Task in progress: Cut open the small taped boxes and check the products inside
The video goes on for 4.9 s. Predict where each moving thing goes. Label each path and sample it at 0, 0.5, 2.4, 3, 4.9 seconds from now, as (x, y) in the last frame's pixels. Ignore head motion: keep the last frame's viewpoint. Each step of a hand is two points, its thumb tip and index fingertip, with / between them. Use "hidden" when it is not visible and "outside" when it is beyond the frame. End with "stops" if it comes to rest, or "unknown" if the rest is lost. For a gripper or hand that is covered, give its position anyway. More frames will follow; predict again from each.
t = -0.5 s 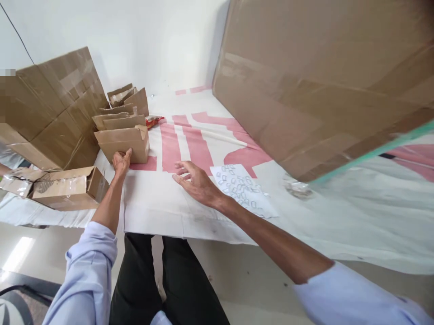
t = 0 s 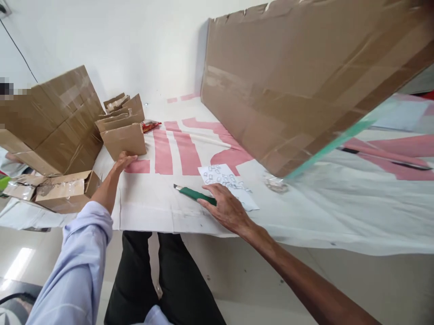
small cardboard box: (66, 191) (78, 193) (130, 210) stops
green utility knife: (195, 194) (195, 195) (188, 202) stops
small white sticker: hidden hidden (196, 223) (198, 246) hidden
right hand: (200, 198)/(199, 190) (202, 201)/(201, 198) (193, 252)/(185, 250) (204, 281)/(196, 274) unknown

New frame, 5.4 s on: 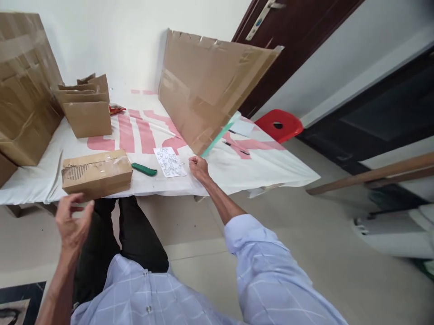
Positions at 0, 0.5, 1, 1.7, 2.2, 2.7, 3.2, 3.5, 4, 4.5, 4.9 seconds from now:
small cardboard box: (96, 174) (94, 169) (112, 177) (129, 180) (126, 183) (122, 187) (123, 190) (116, 193) (120, 236) (130, 222) (129, 218)
small white sticker: hidden hidden hidden (96, 193) (96, 198) (91, 204) (72, 214) (87, 215) (113, 212) hidden hidden
left hand: (95, 201)/(86, 197) (83, 177)/(63, 159) (89, 182)/(85, 173) (117, 207)/(112, 166) (111, 207)/(99, 189) (95, 204)/(96, 207) (67, 213)/(70, 219) (81, 219)/(86, 225) (111, 214)/(110, 220) (115, 241)/(114, 220) (111, 234)/(113, 218)
right hand: (189, 163)/(187, 163) (171, 168)/(170, 168) (135, 175)/(133, 166) (150, 166)/(150, 164) (149, 167)/(148, 166) (145, 170)/(144, 167) (142, 172)/(140, 170) (133, 173)/(132, 172) (109, 216)/(110, 218) (176, 175)/(172, 178) (175, 174)/(174, 180)

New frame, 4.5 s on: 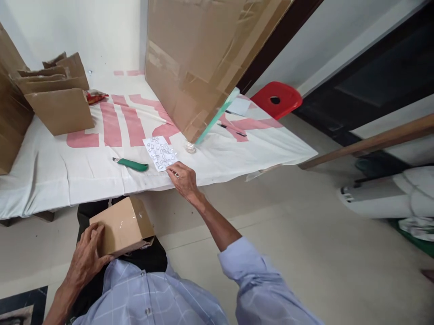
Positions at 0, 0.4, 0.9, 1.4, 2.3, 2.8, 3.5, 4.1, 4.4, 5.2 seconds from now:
small cardboard box: (122, 227) (121, 222) (118, 231) (111, 237) (103, 248) (99, 243) (72, 200) (75, 196) (75, 198) (77, 199)
green utility knife: (132, 164) (132, 164) (132, 164) (132, 164) (132, 164) (132, 164) (132, 164) (133, 171) (128, 156) (78, 185)
left hand: (108, 249)/(105, 227) (103, 243)/(103, 224) (101, 226)/(103, 219) (98, 224)/(98, 228) (49, 249)/(69, 225) (40, 249)/(64, 218) (42, 212)/(30, 207) (46, 210)/(48, 211) (45, 209)/(52, 208) (50, 210)/(50, 195)
right hand: (167, 171)/(164, 174) (167, 168)/(166, 174) (169, 172)/(165, 174) (158, 189)/(154, 179) (143, 228)/(132, 197) (138, 223)/(128, 192) (95, 203)/(98, 163) (138, 176)/(136, 174) (133, 162)/(132, 166) (84, 185)/(90, 184)

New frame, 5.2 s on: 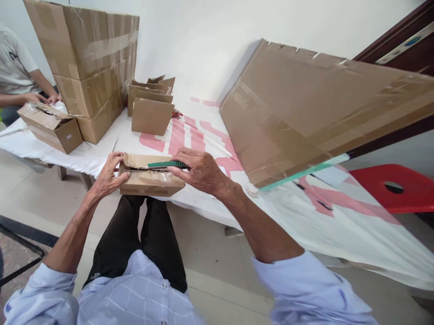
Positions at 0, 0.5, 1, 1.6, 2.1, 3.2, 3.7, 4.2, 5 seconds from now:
small cardboard box: (151, 175) (151, 175) (153, 173) (153, 170) (156, 173) (159, 177) (162, 173) (175, 179) (175, 179)
green utility knife: (165, 164) (166, 163) (215, 154) (199, 171) (190, 182) stops
blue snack bag: hidden hidden hidden hidden (157, 177) (157, 177) (155, 171) (187, 151) (165, 124)
left hand: (128, 173)/(130, 163) (127, 172)/(133, 164) (133, 172)/(133, 154) (127, 158)/(131, 153) (138, 176)/(134, 152) (140, 194)/(136, 152) (143, 182)/(138, 149) (157, 165)/(157, 129) (151, 130)/(142, 122)
right hand: (169, 166)/(169, 168) (171, 165)/(175, 166) (213, 160)/(210, 160) (167, 174)/(165, 165) (178, 180)/(180, 189) (172, 169)/(170, 172) (162, 166)/(162, 169) (185, 136)/(191, 144) (174, 121)/(174, 130)

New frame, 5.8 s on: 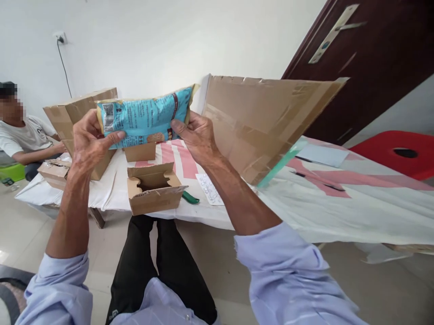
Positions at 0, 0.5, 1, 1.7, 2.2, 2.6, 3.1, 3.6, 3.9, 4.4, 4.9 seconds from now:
small cardboard box: (155, 190) (156, 188) (144, 171) (141, 157) (145, 138) stops
small cardboard box: (54, 173) (54, 173) (54, 173) (54, 173) (54, 173) (54, 173) (54, 173) (68, 178) (82, 183) (114, 192) (145, 194)
blue snack bag: (145, 117) (132, 153) (141, 153) hidden hidden hidden hidden hidden hidden hidden hidden
left hand: (127, 136)/(113, 122) (127, 157)/(119, 153) (114, 149)/(109, 147) (146, 167)/(145, 174) (153, 147)/(150, 152) unknown
right hand: (167, 121)/(166, 126) (166, 176)/(168, 174) (154, 160)/(158, 163) (171, 193)/(168, 191) (172, 195)/(167, 192) (170, 195)/(166, 194) (171, 200)/(169, 202) (171, 200)/(170, 203) (172, 199)/(170, 202) (172, 199)/(168, 201) (170, 185)/(167, 180)

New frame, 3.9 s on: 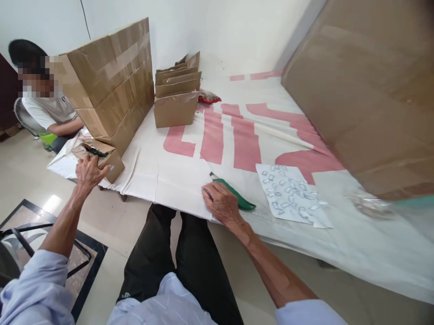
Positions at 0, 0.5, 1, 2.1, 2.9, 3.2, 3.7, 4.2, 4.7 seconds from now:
small cardboard box: (99, 159) (133, 172) (170, 179) (189, 175) (169, 173) (160, 172) (159, 173) (169, 179) (169, 183)
small white sticker: hidden hidden hidden hidden (331, 157) (306, 184) (295, 180) hidden hidden
left hand: (110, 166)/(102, 163) (105, 160)/(98, 153) (141, 206)/(136, 169) (194, 206)/(181, 165) (157, 199)/(144, 166) (155, 196)/(140, 164) (157, 195)/(142, 165) (150, 200)/(143, 162) (146, 201)/(143, 160)
right hand: (205, 190)/(201, 193) (205, 190)/(200, 191) (208, 178)/(204, 169) (187, 174)/(183, 178) (341, 154)/(338, 161) (305, 187)/(299, 190) (294, 183)/(284, 182) (290, 177)/(276, 177) (200, 190)/(196, 179)

